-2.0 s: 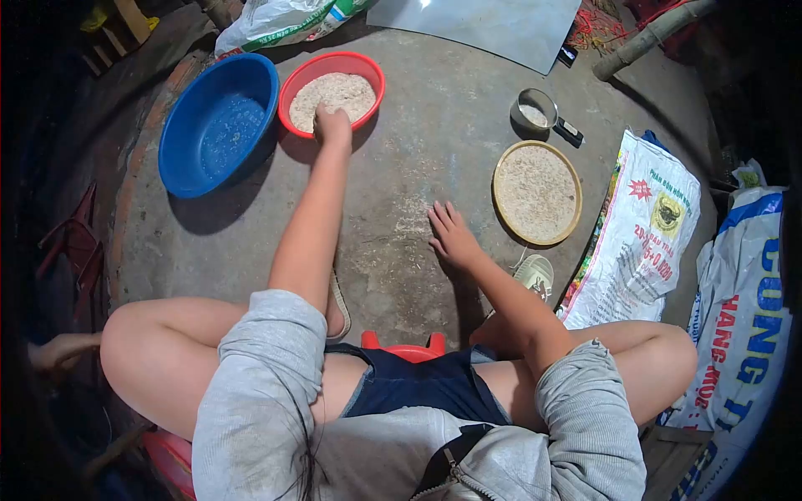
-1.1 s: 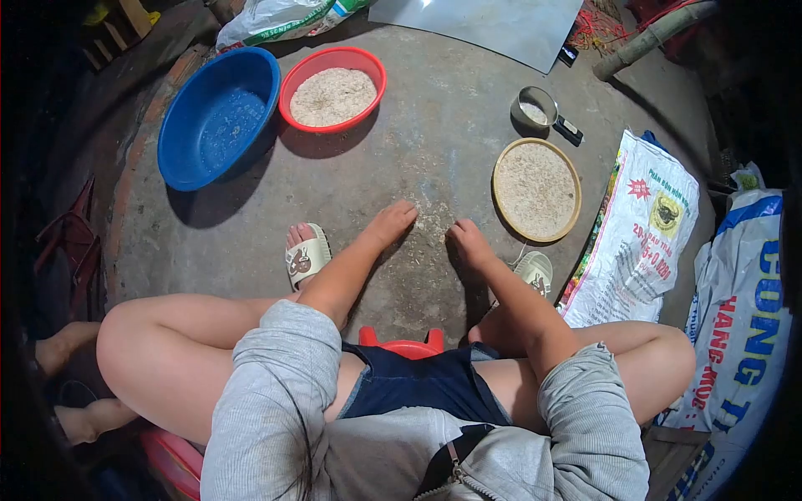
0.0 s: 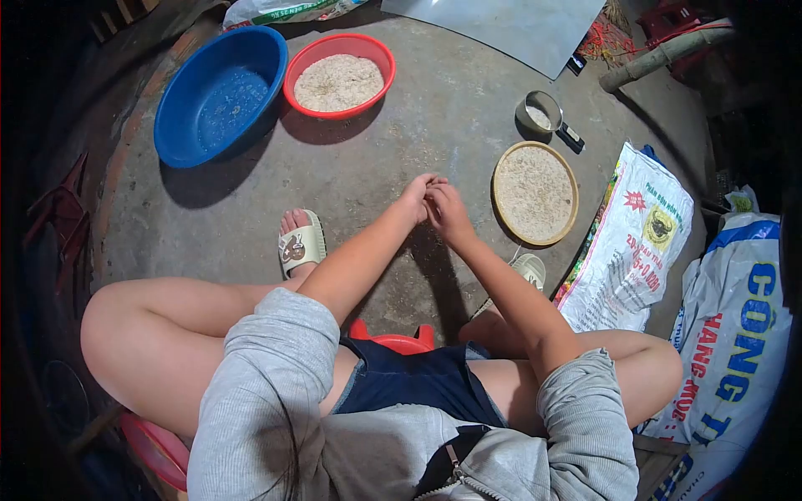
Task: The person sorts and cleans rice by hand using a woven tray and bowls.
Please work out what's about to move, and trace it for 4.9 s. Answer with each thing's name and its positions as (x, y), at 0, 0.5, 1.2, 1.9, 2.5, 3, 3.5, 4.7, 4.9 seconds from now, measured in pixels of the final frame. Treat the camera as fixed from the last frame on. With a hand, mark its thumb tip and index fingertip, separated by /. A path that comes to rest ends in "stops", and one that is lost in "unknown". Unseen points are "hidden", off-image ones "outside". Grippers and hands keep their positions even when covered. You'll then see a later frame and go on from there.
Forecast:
left hand: (433, 175)/(443, 180) (388, 173)/(388, 178) (403, 154)/(417, 158) (363, 160)/(375, 158) (404, 148)/(418, 148) (348, 78)/(362, 74) (359, 128)/(364, 122) (378, 188)/(367, 163) (398, 210)/(389, 183)
right hand: (429, 207)/(428, 195) (441, 244)/(438, 229) (421, 189)/(423, 172) (397, 220)/(396, 212) (414, 162)/(416, 156) (420, 222)/(420, 194) (424, 231)/(419, 223) (404, 238)/(415, 207) (449, 217)/(466, 192)

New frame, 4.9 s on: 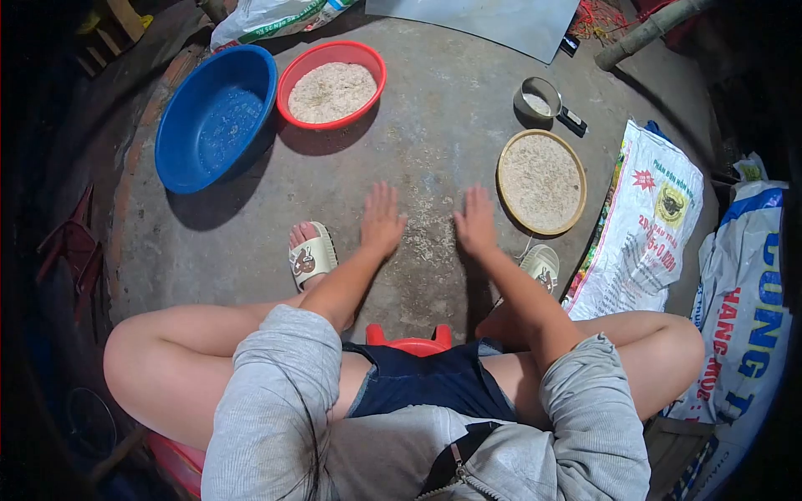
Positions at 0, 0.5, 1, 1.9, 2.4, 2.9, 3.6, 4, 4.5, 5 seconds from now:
left hand: (403, 213)/(390, 187) (387, 192)/(375, 167) (437, 256)/(446, 230) (421, 259)/(428, 244) (421, 252)/(428, 247) (395, 170)/(394, 166) (304, 132)/(304, 128) (319, 143)/(323, 139) (420, 131)/(426, 129) (310, 158)/(328, 128)
right hand: (455, 216)/(469, 189) (393, 241)/(409, 214) (458, 221)/(474, 193) unknown

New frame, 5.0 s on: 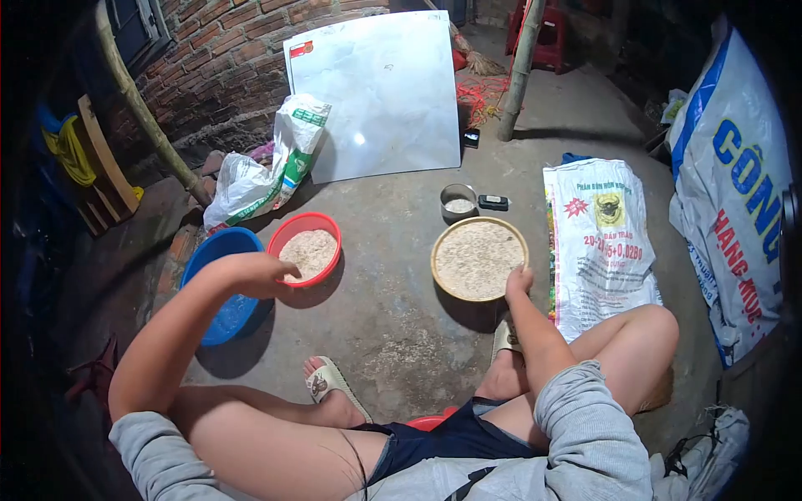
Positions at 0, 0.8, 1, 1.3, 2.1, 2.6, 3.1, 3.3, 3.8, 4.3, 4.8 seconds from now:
round woven tray of rice: (480, 259) (383, 174) (399, 164) (384, 173) (395, 172) (381, 174) (363, 174) (388, 172) (373, 172) (367, 171) (363, 177)
left hand: (293, 293)/(300, 277) (309, 133)/(321, 138) (319, 133)/(329, 138) (313, 145)/(324, 151) (317, 149)/(326, 153) (304, 152)/(313, 157) (299, 158)/(304, 158) (315, 164)/(313, 163) (311, 156)/(306, 157) (318, 159)/(307, 158) (306, 143)/(287, 134)
right hand: (520, 262)/(518, 269) (458, 139)/(454, 151) (462, 128)/(453, 136) (447, 129)/(440, 139) (445, 129)/(440, 139) (440, 126)/(435, 135) (427, 130)/(428, 132) (431, 127)/(432, 130) (413, 139)/(428, 133) (406, 143)/(428, 128) (424, 130)/(418, 138)

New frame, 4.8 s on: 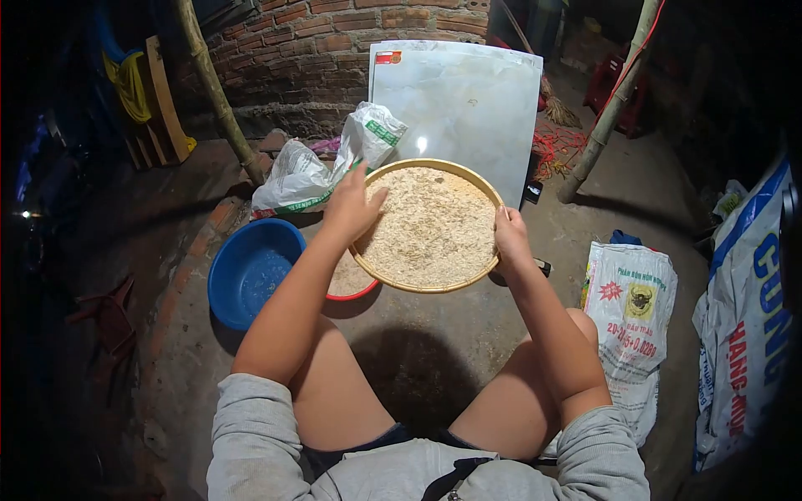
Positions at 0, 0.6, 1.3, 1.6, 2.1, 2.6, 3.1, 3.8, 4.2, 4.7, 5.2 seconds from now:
round woven tray of rice: (426, 225) (413, 224) (419, 219) (419, 214) (411, 219) (430, 217) (498, 217) (593, 229) (594, 223) (593, 218) (572, 215)
small metal cup: hidden (514, 253) (514, 253) (514, 253) (514, 253) (514, 253) (514, 253) (514, 253) (510, 257) (496, 284) (492, 289)
left hand: (382, 190)/(363, 171) (417, 246)/(427, 236) (352, 194)/(354, 187) (352, 188)/(350, 172) (403, 227)/(406, 214) (412, 245)/(417, 236) (492, 230)/(500, 224) (531, 224)/(534, 218) (505, 276)/(507, 257) (482, 296)/(483, 287) (525, 198)/(536, 198)
right hand: (499, 207)/(491, 211) (477, 211)/(473, 214) (477, 207)/(475, 212) (480, 202)/(477, 206) (476, 205)/(473, 209) (496, 211)/(493, 216) (559, 228)/(554, 230) (629, 259)/(627, 262) (635, 254)/(631, 257) (637, 250)/(633, 251) (629, 232)/(622, 231)

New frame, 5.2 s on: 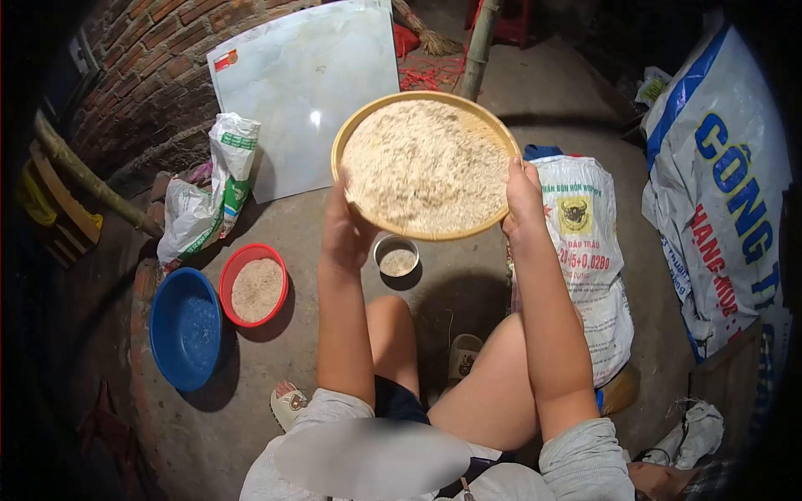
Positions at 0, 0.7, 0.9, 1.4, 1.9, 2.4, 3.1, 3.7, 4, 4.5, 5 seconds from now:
round woven tray of rice: (427, 165) (427, 269) (418, 262) (413, 258) (338, 261) (367, 231) (392, 203) (466, 193) (448, 190) (411, 192) (407, 222)
left hand: (344, 176)/(371, 164) (352, 271)/(354, 242) (340, 272)/(345, 239) (323, 265)/(336, 242) (214, 261)/(221, 233) (389, 266)/(404, 255) (350, 229)/(361, 225) (360, 210)/(361, 206) (379, 202)/(371, 196) (339, 160)/(351, 163) (336, 197)/(346, 194)
right hand: (519, 158)/(511, 159) (391, 276)/(391, 236) (393, 320)/(377, 298) (482, 211)/(486, 183) (445, 193)/(426, 182) (461, 196)/(448, 186) (470, 201)/(455, 194) (526, 204)/(526, 197) (516, 198)/(513, 191) (485, 177)/(472, 173) (472, 205)/(459, 207)

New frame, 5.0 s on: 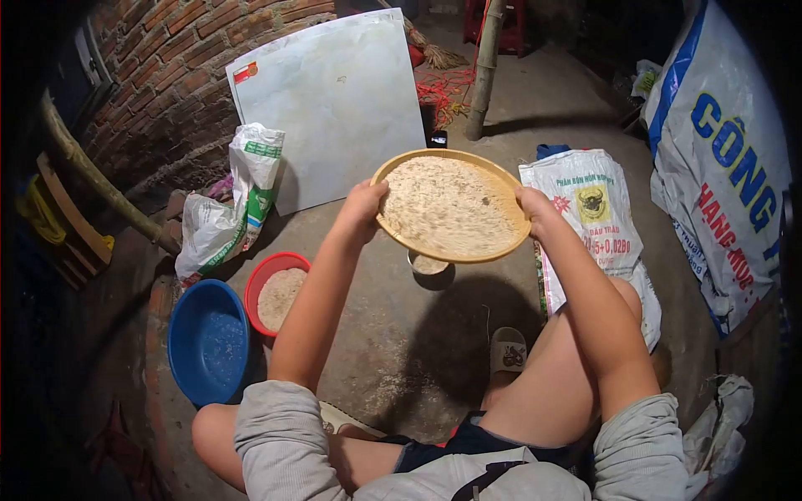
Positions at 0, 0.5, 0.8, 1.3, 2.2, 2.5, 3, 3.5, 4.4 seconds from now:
round woven tray of rice: (451, 205) (444, 217) (461, 221) (427, 218) (449, 204) (474, 218) (464, 211) (384, 119) (235, 154)
white sack with red print and yellow logo: (591, 245) (591, 245) (591, 245) (591, 245) (591, 245) (591, 245) (612, 250) (677, 227) (596, 343)
left hand: (383, 182)/(391, 181) (380, 189)/(390, 189) (390, 192)/(398, 192) (360, 186)/(372, 187) (353, 160)/(366, 154) (382, 164)/(393, 160) (361, 156)/(374, 155) (176, 148)/(249, 130) (97, 225)/(129, 217)
right hand: (509, 187)/(496, 191) (516, 200)/(501, 204) (522, 208)/(509, 207) (518, 200)/(508, 207) (636, 240)/(634, 244) (615, 282)/(614, 287) (642, 312)/(642, 314) (736, 170)/(730, 165) (592, 351)/(592, 343)

